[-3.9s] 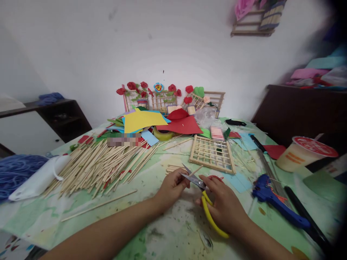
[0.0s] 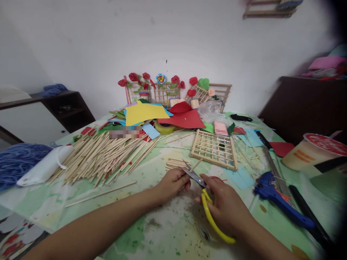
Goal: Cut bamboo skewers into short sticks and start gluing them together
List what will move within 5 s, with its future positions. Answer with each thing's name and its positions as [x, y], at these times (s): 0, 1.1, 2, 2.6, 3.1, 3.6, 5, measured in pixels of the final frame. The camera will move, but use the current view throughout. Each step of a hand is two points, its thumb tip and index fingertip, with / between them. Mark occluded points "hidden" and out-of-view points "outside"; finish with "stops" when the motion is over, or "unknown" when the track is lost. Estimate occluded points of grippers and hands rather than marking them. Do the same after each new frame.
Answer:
scissors with yellow and red handles: [205, 186] [205, 186] [204, 186] [204, 186] [217, 155] stops
bamboo skewer piece: [191, 171] [191, 171] [192, 171] [190, 171] [180, 157] [188, 164] hidden
left hand: [194, 175]/[190, 186] [194, 174]/[191, 182] [193, 175]/[192, 180] [193, 173]/[191, 184] [182, 159]/[183, 164] [181, 171]/[184, 174] [181, 162]/[183, 165]
right hand: [200, 197]/[200, 175] [199, 196]/[201, 175] [198, 197]/[201, 173] [200, 198]/[200, 175] [219, 164]/[218, 149] [193, 166]/[194, 168] [196, 168]/[197, 172]

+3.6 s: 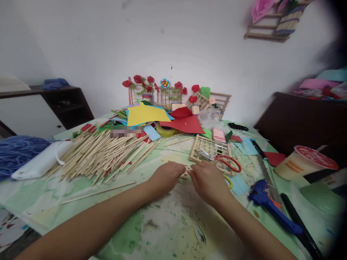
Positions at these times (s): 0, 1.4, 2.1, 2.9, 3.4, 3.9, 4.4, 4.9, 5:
bunch of short bamboo sticks: [184, 173] [184, 173] [178, 169] [177, 171] [181, 170] [182, 171] [185, 165] stops
left hand: [181, 174]/[183, 177] [181, 165]/[183, 168] [174, 160]/[178, 158] [167, 151]/[174, 152] [181, 162]/[181, 155] [186, 177]/[188, 163] [188, 170]/[188, 157] [187, 173]/[186, 159] [186, 174]/[187, 160]
right hand: [193, 170]/[193, 172] [195, 171]/[196, 176] [192, 195]/[193, 201] [183, 181]/[192, 165] [182, 180]/[192, 165] [190, 179]/[195, 164] [187, 180]/[194, 164] [178, 194]/[188, 172] [173, 205]/[184, 177]

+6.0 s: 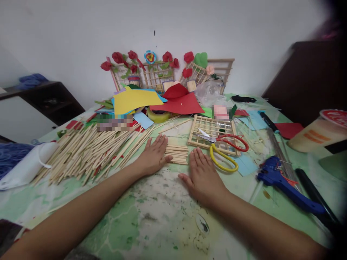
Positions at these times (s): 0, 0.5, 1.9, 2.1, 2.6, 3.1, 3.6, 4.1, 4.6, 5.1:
left hand: [172, 155]/[168, 139] [150, 135]/[164, 129] [157, 132]/[169, 128] [158, 132]/[169, 129] [185, 166]/[186, 146] [186, 166]/[186, 146] [185, 168]/[187, 147] [150, 133]/[161, 125] [153, 134]/[165, 127] [158, 136]/[169, 129]
right hand: [179, 173]/[190, 153] [179, 167]/[190, 149] [179, 167]/[191, 150] [179, 168]/[190, 150] [187, 162]/[194, 147] [187, 161]/[193, 146] [206, 155]/[196, 144] [199, 158]/[193, 161] [188, 163]/[191, 175] [183, 167]/[187, 177]

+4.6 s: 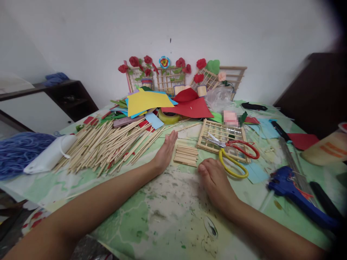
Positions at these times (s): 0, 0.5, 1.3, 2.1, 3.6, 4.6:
scissors with yellow and red handles: [224, 145] [224, 145] [224, 145] [224, 145] [224, 145] [231, 141]
short bamboo stick: hidden hidden hidden hidden [194, 147] [188, 155]
left hand: [166, 134]/[176, 128] [170, 136]/[180, 131] [171, 138]/[180, 131] [165, 133]/[173, 129] [182, 148]/[185, 135] [193, 153]/[194, 156]
right hand: [199, 165]/[201, 177] [193, 169]/[196, 178] [185, 188]/[195, 162] [192, 173]/[201, 154] [210, 156]/[204, 158] [235, 155]/[244, 142]

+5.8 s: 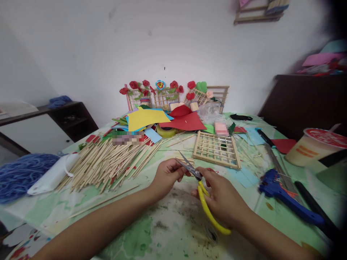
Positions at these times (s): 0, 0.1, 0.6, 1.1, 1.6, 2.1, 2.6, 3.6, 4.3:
left hand: [190, 168]/[188, 170] [190, 168]/[189, 171] [187, 166]/[188, 171] [187, 168]/[187, 173] [188, 166]/[188, 169] [185, 168]/[189, 174] [186, 167]/[188, 175] [190, 168]/[185, 180] [189, 165]/[185, 177]
right hand: [197, 190]/[195, 170] [197, 189]/[195, 173] [196, 189]/[197, 165] [193, 191]/[193, 169] [194, 187]/[193, 168] [194, 189]/[195, 165] [193, 189]/[192, 171] [195, 189]/[195, 165] [201, 191]/[193, 178]

